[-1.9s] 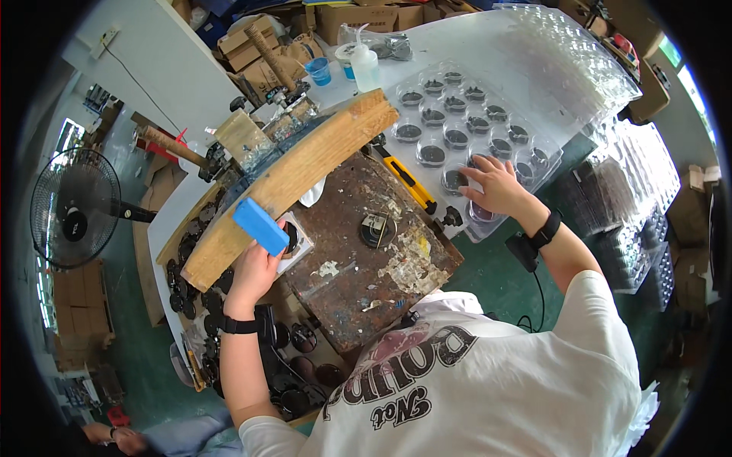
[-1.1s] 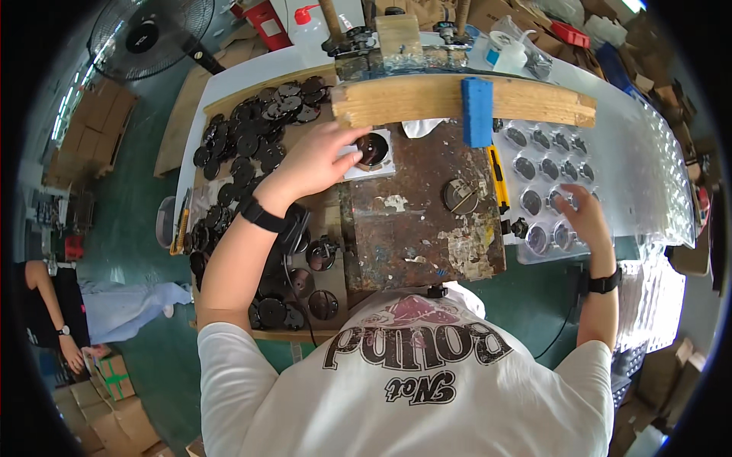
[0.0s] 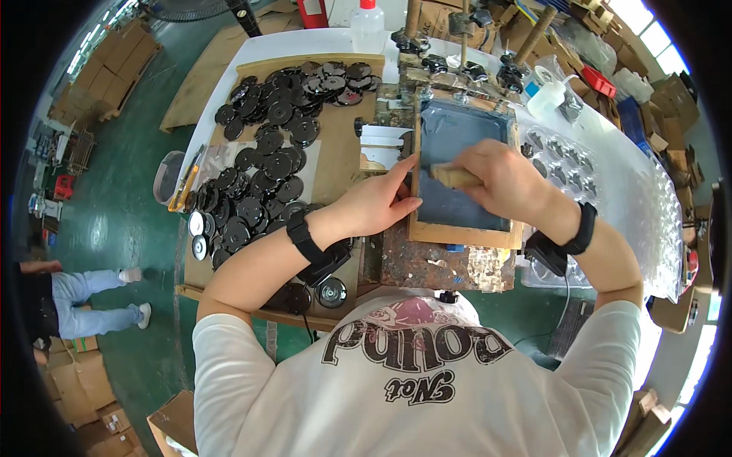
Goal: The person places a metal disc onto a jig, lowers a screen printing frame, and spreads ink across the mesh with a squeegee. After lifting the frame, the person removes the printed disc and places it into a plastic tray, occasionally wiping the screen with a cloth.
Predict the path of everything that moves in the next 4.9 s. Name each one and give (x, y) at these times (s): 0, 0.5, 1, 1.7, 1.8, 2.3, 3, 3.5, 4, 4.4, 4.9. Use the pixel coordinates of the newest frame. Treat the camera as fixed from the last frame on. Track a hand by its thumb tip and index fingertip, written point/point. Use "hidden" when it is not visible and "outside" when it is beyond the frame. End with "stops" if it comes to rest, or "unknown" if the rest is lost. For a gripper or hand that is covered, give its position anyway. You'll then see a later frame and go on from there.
wooden screen printing frame: (465, 169) (513, 142) (529, 123) (529, 123) (529, 123) (529, 123) (530, 123) (468, 171) (466, 170) (515, 147) (535, 124)
wooden squeegee: (454, 176) (475, 52) (475, 52) (475, 52) (475, 52) (475, 52) (475, 52) (465, 100) (452, 160) (474, 52) (474, 52)
black metal disc: hidden hidden (288, 158) (303, 156) (319, 152) (407, 141) (414, 145) hidden hidden hidden (411, 146)
left hand: (415, 205)/(413, 157) (428, 162)/(442, 112) (288, 171)/(276, 140) (305, 152)/(309, 137) (319, 148)/(324, 129) (409, 137)/(416, 119) (400, 149)/(421, 133) (420, 202)/(410, 151) (421, 204)/(412, 153) (429, 164)/(447, 115) (307, 170)/(321, 142)
right hand: (468, 181)/(460, 162) (546, 84)/(540, 71) (429, 152)/(431, 125) (512, 137)/(516, 136) (530, 135)/(533, 137) (552, 128)/(555, 118) (575, 110)/(564, 105) (469, 108)/(466, 85) (464, 167)/(461, 148) (544, 87)/(541, 74) (414, 150)/(421, 129)

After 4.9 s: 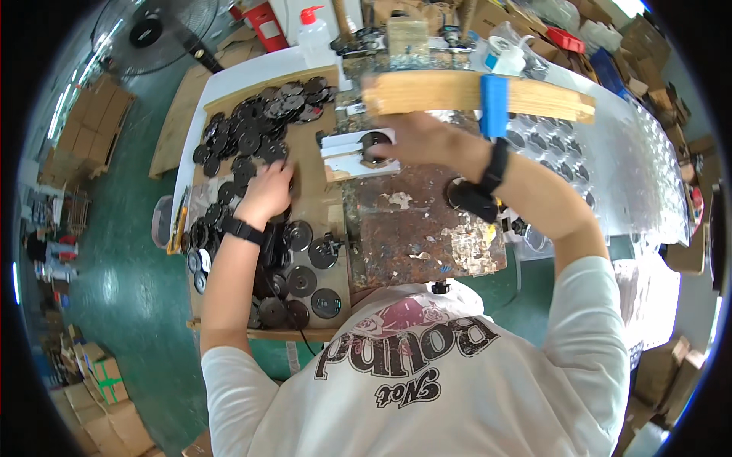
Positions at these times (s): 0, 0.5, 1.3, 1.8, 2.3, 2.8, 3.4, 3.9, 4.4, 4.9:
wooden screen printing frame: (477, 91) (477, 91) (477, 91) (474, 93) (478, 89) (467, 113) (472, 88) stops
black metal disc: hidden (281, 181) (343, 153) (372, 148) (383, 145) (378, 145) (387, 145) (382, 145) stops
left hand: (285, 191)/(292, 162) (280, 194)/(284, 170) (342, 154)/(350, 128) (375, 151)/(374, 128) (388, 149)/(385, 130) (359, 152)/(364, 127) (400, 153)/(396, 128) (386, 165)/(395, 138) (372, 178)/(359, 126) (373, 180)/(360, 128)
right hand: (378, 150)/(382, 128) (440, 125)/(442, 116) (528, 88)/(523, 85) (521, 48)/(509, 47) (524, 49)/(511, 51) (515, 73)/(506, 77) (526, 60)/(513, 65) (515, 87)/(506, 80) (408, 157)/(400, 136) (397, 175)/(405, 158)

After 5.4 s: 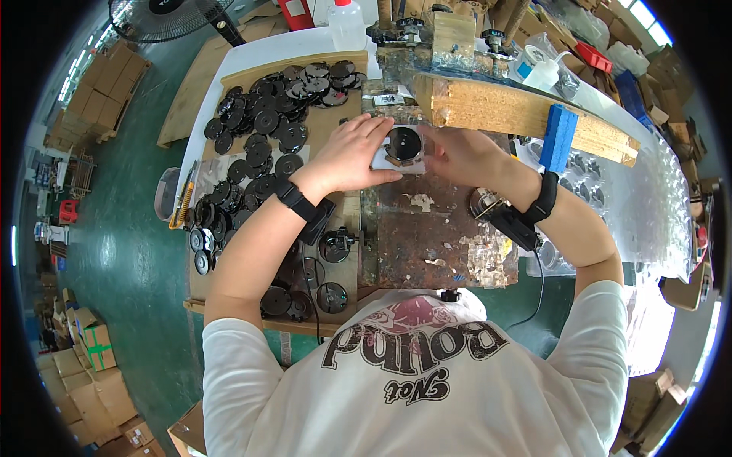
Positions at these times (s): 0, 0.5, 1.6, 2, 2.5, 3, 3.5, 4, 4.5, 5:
pile of black metal discs: (256, 154) (256, 154) (256, 154) (256, 154) (262, 200) (254, 215) (243, 219) (249, 208) (264, 181) (273, 157)
left hand: (394, 177)/(388, 121) (395, 176)/(396, 123) (409, 157)/(406, 124) (396, 155)/(404, 129) (247, 256)/(236, 208) (235, 303)/(208, 256) (211, 252)/(186, 221) (236, 272)/(213, 220) (253, 219)/(239, 174) (269, 157)/(258, 127)
right hand: (429, 160)/(420, 126) (425, 182)/(411, 145) (550, 187)/(562, 162) (547, 189)/(561, 164) (548, 181)/(558, 157) (385, 284)/(340, 262) (307, 302)/(259, 304) (296, 297)/(255, 297) (297, 245)/(259, 247) (306, 189)/(271, 183)

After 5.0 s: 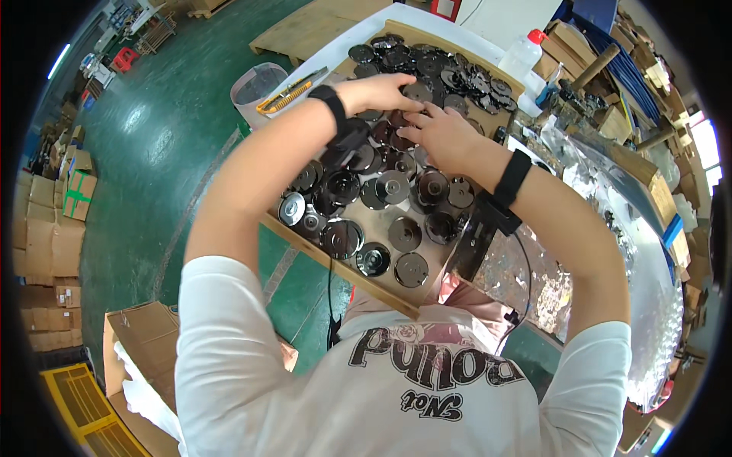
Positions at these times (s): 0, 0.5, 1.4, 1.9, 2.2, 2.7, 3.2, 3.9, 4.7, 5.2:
wooden screen printing frame: (658, 206) (658, 206) (651, 201) (601, 216) (597, 217) (592, 215) (589, 213) (601, 217) stops
white squeeze bottle: (657, 202) (657, 202) (657, 202) (657, 202) (657, 202) (626, 192) (627, 192) (647, 262) (650, 257) (651, 206)
pile of black metal discs: (406, 114) (401, 131) (419, 102) stops
left hand: (419, 110)/(416, 80) (333, 245)/(365, 195) (553, 181)/(527, 170) (563, 218)/(571, 197) (559, 219)/(568, 199) (558, 211)/(560, 187) (556, 201)/(553, 184) (574, 209)/(571, 185) (575, 212)/(572, 189) (565, 208)/(564, 190)
right hand: (434, 160)/(405, 133) (406, 260)/(372, 247) (656, 258)/(674, 236) (643, 188)/(645, 170) (633, 165)/(633, 151) (614, 193)/(621, 198) (617, 179)/(631, 189) (643, 283)/(630, 229) (647, 276)/(631, 224) (648, 209)/(649, 183)

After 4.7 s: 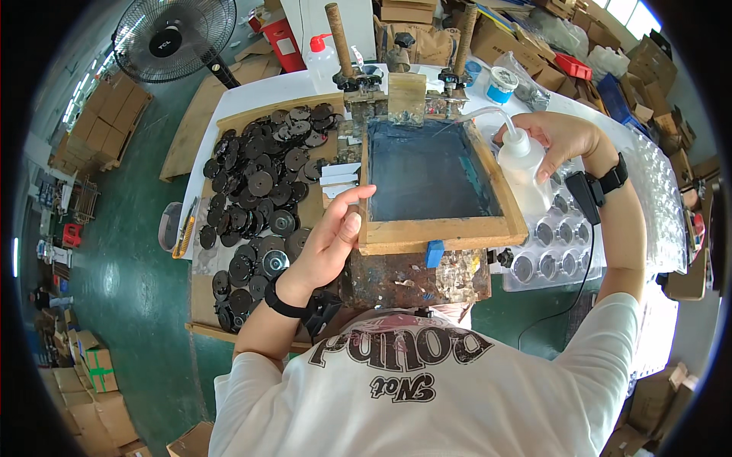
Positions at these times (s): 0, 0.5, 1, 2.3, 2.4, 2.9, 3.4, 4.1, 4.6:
wooden squeegee: (407, 96) (407, 96) (407, 96) (386, 114) (398, 120) (388, 113) (408, 136) (410, 124) (385, 127)
white squeeze bottle: (524, 171) (519, 101) (505, 100) (477, 92) stops
left hand: (360, 219)/(371, 185) (353, 220)/(367, 191) (359, 226)/(368, 191) (375, 226)/(386, 202) stops
right hand: (545, 188)/(499, 143) (524, 105)/(514, 75) (503, 105)/(517, 91) (402, 123)/(407, 109) (415, 129)/(414, 110) (402, 124)/(403, 107) (431, 142)/(409, 128) (429, 138)/(428, 120) (404, 136)/(402, 122)

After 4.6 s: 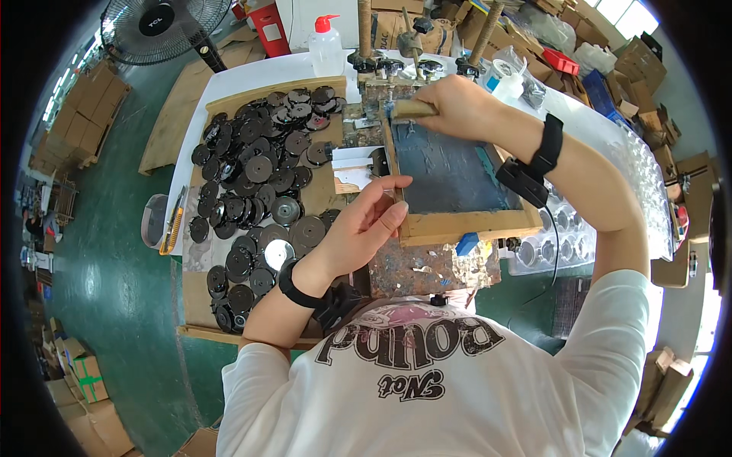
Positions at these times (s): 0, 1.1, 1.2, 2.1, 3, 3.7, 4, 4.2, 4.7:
wooden squeegee: (412, 110) (460, 89) (456, 89) (429, 120) (449, 115) (444, 109) (454, 111) (464, 130) (453, 141)
right hand: (423, 120)/(419, 107) (459, 94)/(466, 84) (454, 99)/(462, 89) (444, 129)/(427, 114) (457, 132)/(455, 114) (456, 120)/(451, 107) (468, 130)/(459, 115) (482, 144)/(471, 131) (475, 150)/(454, 135)

